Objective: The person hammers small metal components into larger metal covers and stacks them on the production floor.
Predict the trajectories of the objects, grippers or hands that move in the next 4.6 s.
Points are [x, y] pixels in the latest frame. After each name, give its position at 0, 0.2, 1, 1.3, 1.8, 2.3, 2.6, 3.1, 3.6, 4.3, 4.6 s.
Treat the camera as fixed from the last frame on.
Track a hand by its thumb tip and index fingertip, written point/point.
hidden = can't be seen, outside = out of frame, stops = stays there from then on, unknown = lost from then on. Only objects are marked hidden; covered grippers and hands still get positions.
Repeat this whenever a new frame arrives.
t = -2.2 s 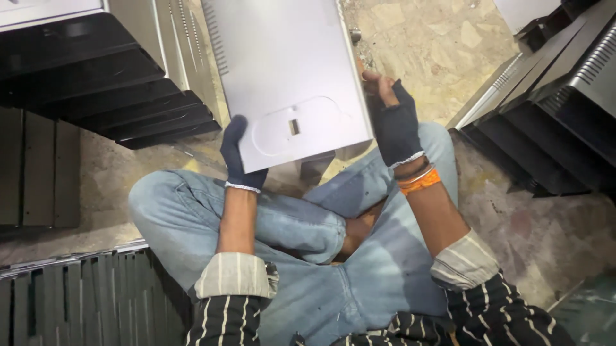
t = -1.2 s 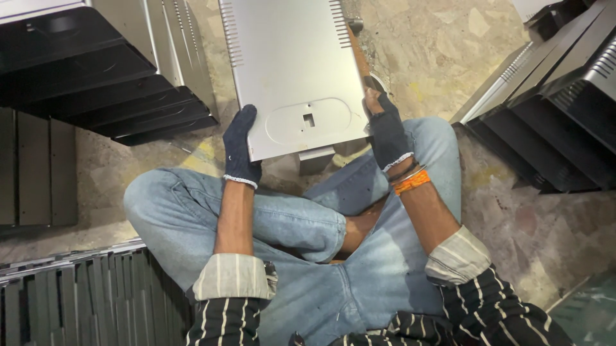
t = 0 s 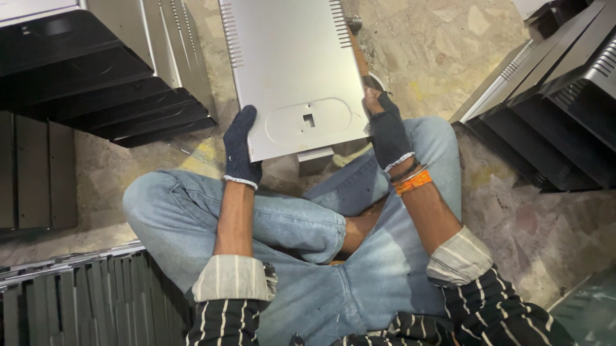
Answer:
wooden-handled hammer: [361, 60] [361, 60] [364, 61] [377, 47] [392, 133] [372, 161] [373, 163] [373, 159] [377, 145] [441, 59] [368, 146]
right hand: [371, 95]/[360, 95] [370, 95]/[362, 96] [366, 68]/[371, 64] [373, 64]/[380, 54] [371, 123]/[389, 121] [341, 152]/[358, 146] [340, 149]/[357, 145] [342, 148]/[365, 141] [346, 140]/[366, 133] [370, 94]/[393, 78] [342, 144]/[365, 134]

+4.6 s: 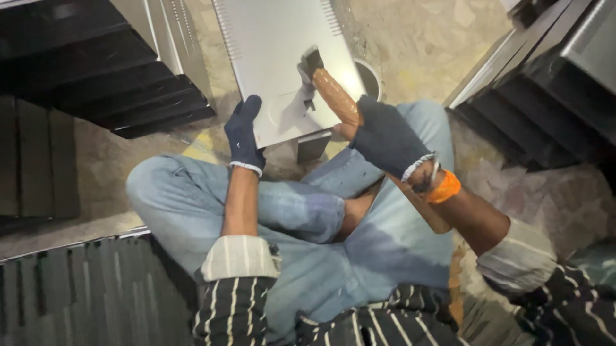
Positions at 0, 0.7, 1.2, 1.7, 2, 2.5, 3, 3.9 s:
silver vented metal cover: [289, 53] [295, 51] [285, 59] [284, 63] [293, 65] [300, 8] outside outside
wooden-handled hammer: [364, 130] [372, 110] [378, 113] [351, 57] [339, 33] stops
left hand: [256, 99]/[259, 93] [259, 103]/[259, 97] [253, 104]/[255, 96] [249, 101]/[250, 96] [252, 101]/[255, 95] [233, 57]/[202, 19] unknown
right hand: [339, 129]/[361, 119] [345, 121]/[366, 114] [354, 97]/[370, 96] [349, 72]/[350, 54] [356, 53]/[352, 46] [361, 42]/[352, 17] outside outside

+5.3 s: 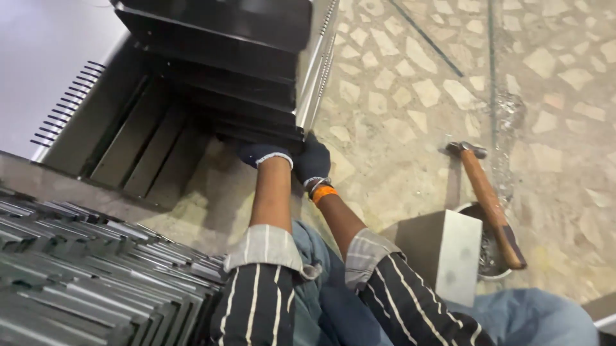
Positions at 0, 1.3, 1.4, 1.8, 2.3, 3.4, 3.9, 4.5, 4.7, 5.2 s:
rectangular metal block: [450, 258] [427, 236] [427, 230] [433, 234] stops
stack of metal covers: [245, 77] [331, 116] stops
left hand: [245, 119]/[256, 103] [396, 204]/[404, 201] [392, 204]/[400, 203] [396, 199]/[401, 194] [397, 197]/[401, 195] [397, 196]/[400, 194] [399, 197]/[401, 194] [401, 197]/[404, 195] [408, 197]/[409, 191] [416, 189]/[419, 181]
right hand: [288, 145]/[304, 131] [449, 218]/[442, 226] [447, 225]/[442, 226] [453, 232]/[466, 223] [454, 225]/[454, 221] [448, 258]/[452, 246] [478, 247]/[475, 238] [467, 239]/[470, 232] [467, 236]/[469, 227] [509, 251]/[517, 243]

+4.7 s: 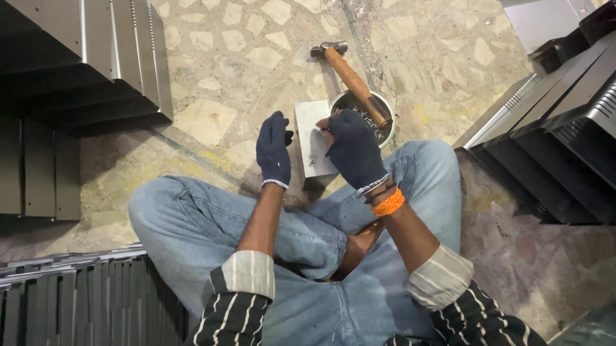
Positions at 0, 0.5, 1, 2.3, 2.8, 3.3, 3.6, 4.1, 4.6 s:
silver vented metal cover: [599, 113] [599, 113] [599, 113] [570, 120] [387, 59] [317, 78] [309, 93] stops
left hand: [278, 122]/[282, 116] [269, 112]/[271, 103] [522, 165]/[524, 147] [484, 78]/[482, 53] [299, 42]/outside [268, 113]/[272, 98] [267, 126]/[270, 109] stops
right hand: [325, 134]/[322, 125] [356, 131]/[358, 121] outside/[590, 143] outside [444, 131]/[490, 71] [377, 137]/[387, 96] [364, 144]/[373, 108] stops

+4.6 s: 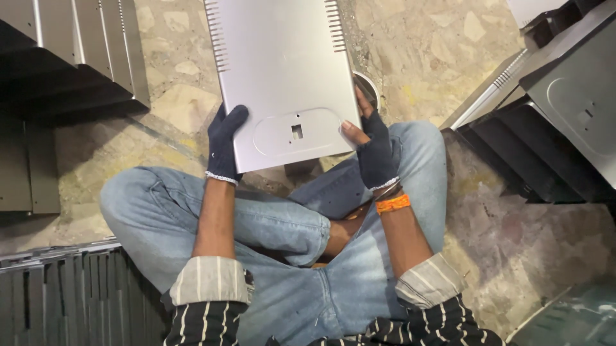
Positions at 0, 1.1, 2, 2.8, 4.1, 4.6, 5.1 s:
wooden-handled hammer: [363, 78] [363, 78] [363, 78] [363, 78] [373, 54] [356, 168] [355, 177]
right hand: [345, 127]/[355, 88] [343, 120]/[351, 84] [345, 119]/[355, 83] [351, 123]/[360, 85] [363, 91]/[371, 75] [339, 169]/[358, 155] [335, 177]/[355, 150]

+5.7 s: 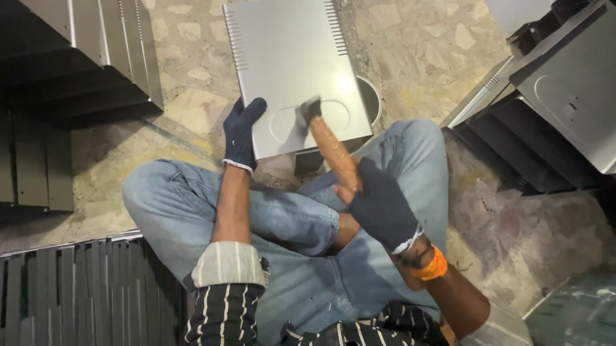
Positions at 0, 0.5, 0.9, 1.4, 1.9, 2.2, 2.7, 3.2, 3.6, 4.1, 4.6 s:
wooden-handled hammer: [352, 185] [414, 119] [446, 97] [360, 160] [359, 183] [362, 173] [362, 167] [363, 165] [362, 164] [361, 164] [372, 152]
right hand: [336, 186]/[351, 164] [373, 157]/[409, 128] [383, 126]/[405, 111] [338, 169]/[355, 152] [335, 181]/[348, 170] [336, 169]/[349, 155] [337, 162]/[355, 151] [337, 162]/[355, 154] [336, 162]/[358, 153] [334, 162]/[355, 155] [344, 147]/[363, 144]

